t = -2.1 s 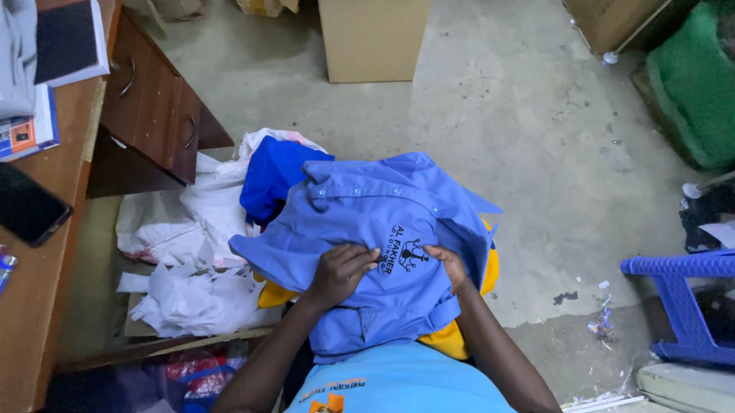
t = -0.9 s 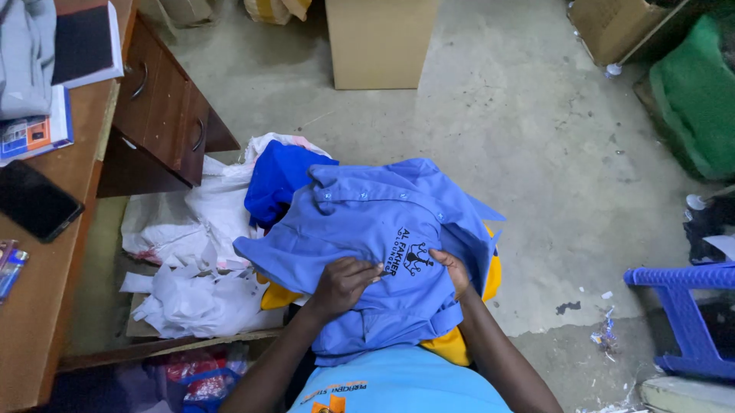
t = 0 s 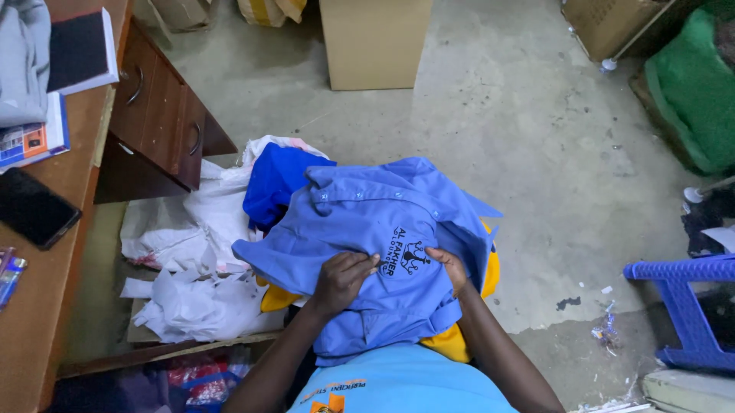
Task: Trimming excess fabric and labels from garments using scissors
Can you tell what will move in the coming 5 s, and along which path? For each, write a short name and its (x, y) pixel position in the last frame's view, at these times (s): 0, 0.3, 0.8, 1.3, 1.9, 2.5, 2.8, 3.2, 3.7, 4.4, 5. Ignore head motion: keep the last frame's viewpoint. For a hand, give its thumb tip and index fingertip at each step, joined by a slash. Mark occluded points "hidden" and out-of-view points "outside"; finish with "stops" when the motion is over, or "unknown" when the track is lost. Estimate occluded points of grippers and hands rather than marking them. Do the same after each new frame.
red thread snips: (377, 264) (377, 293) (373, 292) (377, 287) (373, 289) (371, 290) (375, 278) (367, 272) (378, 271) (374, 279) (381, 274)
left hand: (376, 269)/(378, 262) (383, 297)/(381, 278) (383, 297)/(374, 283) (386, 292)/(376, 278) (383, 292)/(374, 279) (382, 293)/(373, 277) (376, 283)/(380, 269) (376, 281)/(384, 271) (379, 279)/(386, 261) (381, 281)/(384, 272) (382, 279)/(384, 274)

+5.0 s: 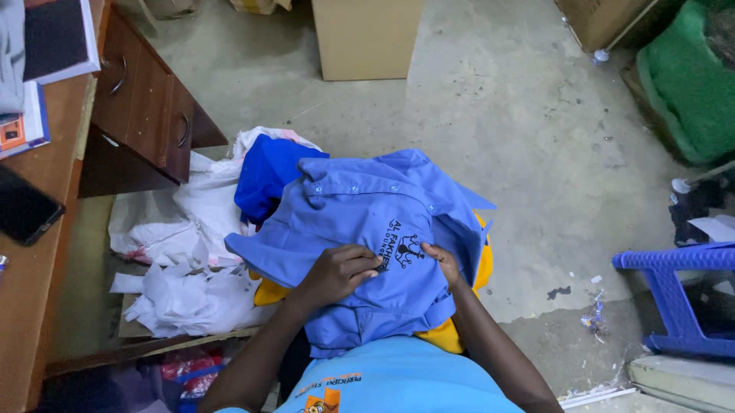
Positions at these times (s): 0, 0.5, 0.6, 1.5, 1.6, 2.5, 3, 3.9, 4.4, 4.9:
left hand: (378, 272)/(380, 267) (374, 266)/(376, 265) (375, 266)/(376, 265) (377, 266)/(380, 260) (375, 266)/(379, 260) (371, 261)/(375, 259) (317, 203)/(313, 181) (377, 285)/(366, 258) (379, 280)/(368, 255) (378, 279)/(366, 259)
right hand: (422, 242)/(402, 243) (421, 244)/(403, 245) (423, 242)/(404, 244) (423, 243)/(404, 247) (423, 243)/(402, 246) (421, 248)/(402, 246) (407, 281)/(393, 255) (399, 283)/(399, 249) (396, 283)/(399, 259) (395, 281)/(396, 266)

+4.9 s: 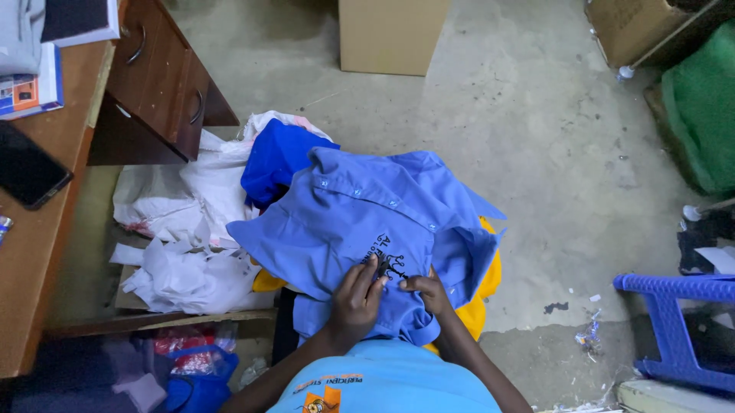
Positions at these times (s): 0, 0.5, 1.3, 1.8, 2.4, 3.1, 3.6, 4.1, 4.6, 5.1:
light blue embroidered shirt: (367, 234) (369, 239) (371, 242) (383, 240) (348, 253) (357, 221) (359, 222) (362, 227) (341, 202) (306, 200)
red thread snips: (378, 273) (338, 248) (311, 228) (283, 239) (179, 255) outside stops
white embroidery backing piece: hidden hidden hidden hidden hidden (366, 228) (386, 255) (362, 229) (425, 221) (381, 213)
left hand: (386, 280)/(375, 258) (348, 252)/(342, 233) (328, 227)/(316, 201) (286, 230)/(287, 213) (10, 260)/outside (349, 257)/(342, 245) (362, 268)/(362, 240) (299, 209)/(296, 197) (363, 259)/(372, 245) (336, 231)/(334, 213)
right hand: (400, 282)/(402, 267) (415, 255)/(406, 246) (425, 259)/(398, 259) (430, 266)/(418, 260) (358, 299)/(369, 270) (394, 226)/(378, 217) (361, 209)/(362, 213) (405, 249)/(404, 250) (469, 170)/(468, 180) (428, 196)/(431, 189)

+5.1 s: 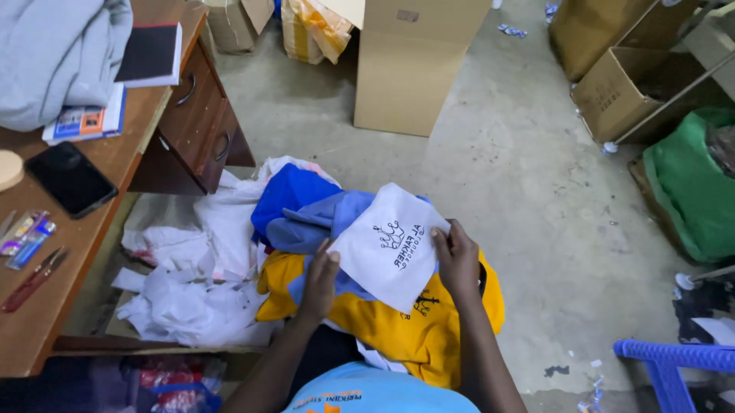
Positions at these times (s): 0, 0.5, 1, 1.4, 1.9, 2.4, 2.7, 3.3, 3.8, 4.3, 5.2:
light blue embroidered shirt: (324, 229) (374, 226) (353, 235) (405, 170) (399, 222) (410, 229) (406, 227) (417, 237) (405, 236) stops
large black-handled scissors: (6, 227) (6, 227) (6, 227) (6, 227) (6, 227) (6, 227) outside (130, 306) (323, 333) (376, 331) (394, 291)
white embroidery backing piece: (390, 245) (358, 252) (373, 206) (404, 242) (373, 249) (394, 240) (392, 236) (466, 224) (437, 236) (439, 240) (427, 261)
left hand: (350, 258)/(348, 243) (333, 248)/(335, 247) (371, 274)/(366, 248) (364, 237)/(371, 219) (357, 256)/(367, 229) (293, 218)/(295, 210) outside (94, 225)/(88, 217) (317, 341)/(316, 323) (348, 363)/(345, 349) (382, 333)/(376, 322)
right hand: (433, 234)/(435, 228) (389, 287)/(378, 266) (392, 212)/(402, 226) (368, 292)/(383, 280) (377, 274)/(367, 276) (387, 264)/(385, 268) (394, 253)/(398, 271) (400, 252)/(400, 272) (435, 238)/(424, 242) (441, 241)/(425, 237) (414, 273)/(422, 295)

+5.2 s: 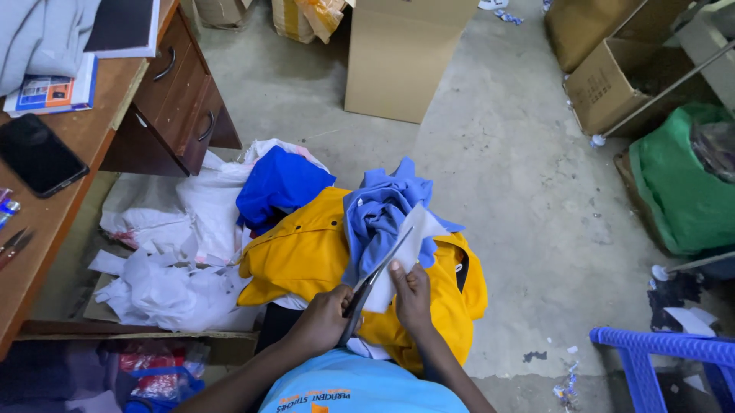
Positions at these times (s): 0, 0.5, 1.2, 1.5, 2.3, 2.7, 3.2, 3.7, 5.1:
light blue embroidered shirt: (385, 220) (391, 210) (398, 211) (394, 217) (383, 215) (380, 214) (380, 217) (371, 224) (372, 230)
large black-handled scissors: (367, 285) (361, 266) (358, 285) (356, 298) (355, 290) (357, 287) (349, 279) (344, 297) (339, 300)
white embroidery backing piece: (408, 250) (407, 263) (457, 242) (449, 251) (421, 266) (411, 271) (418, 276) (436, 242) (388, 278)
left hand: (360, 321)/(355, 310) (335, 301)/(328, 291) (340, 312)/(335, 300) (336, 328)/(332, 319) (327, 325)/(325, 318) (339, 325)/(332, 317) (312, 297)/(313, 286) (321, 328)/(324, 309) (309, 338)/(311, 323)
right hand: (394, 262)/(401, 285) (408, 255)/(406, 241) (442, 249)/(442, 243) (435, 257)/(438, 249) (406, 277)/(411, 264) (391, 288)/(401, 265) (413, 256)/(411, 254) (435, 249)/(428, 251) (382, 288)/(380, 290)

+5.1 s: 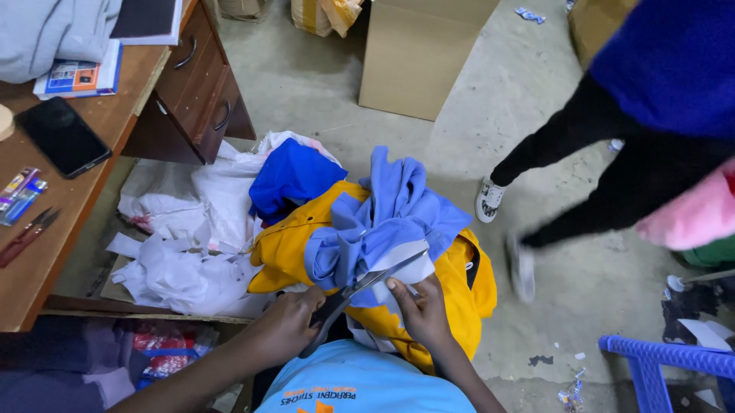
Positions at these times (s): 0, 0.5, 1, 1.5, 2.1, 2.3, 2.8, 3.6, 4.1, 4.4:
light blue embroidered shirt: (385, 224) (386, 224) (386, 229) (385, 223) (385, 226) (387, 227) (380, 217) (207, 367) stops
large black-handled scissors: (350, 290) (341, 293) (333, 294) (342, 293) (353, 281) (359, 249) (307, 202) (228, 257) (248, 252) (207, 257)
white embroidery backing piece: (399, 272) (414, 283) (406, 284) (394, 292) (367, 310) (399, 319) (414, 304) (313, 284) (277, 271) hidden
left hand: (318, 327)/(320, 313) (289, 314)/(299, 295) (290, 325)/(293, 310) (303, 324)/(305, 312) (328, 319)/(328, 303) (350, 290)/(336, 259) (327, 210)/(310, 193) (245, 300)/(239, 282) (269, 280)/(262, 262) (201, 279)/(183, 278)
right hand: (393, 282)/(390, 283) (419, 265)/(417, 267) (397, 284)/(401, 274) (382, 291)/(389, 283) (372, 299)/(376, 306) (387, 305)/(380, 298) (412, 285)/(413, 294) (313, 263)/(313, 265) (285, 298)/(286, 251) (443, 244)/(440, 238)

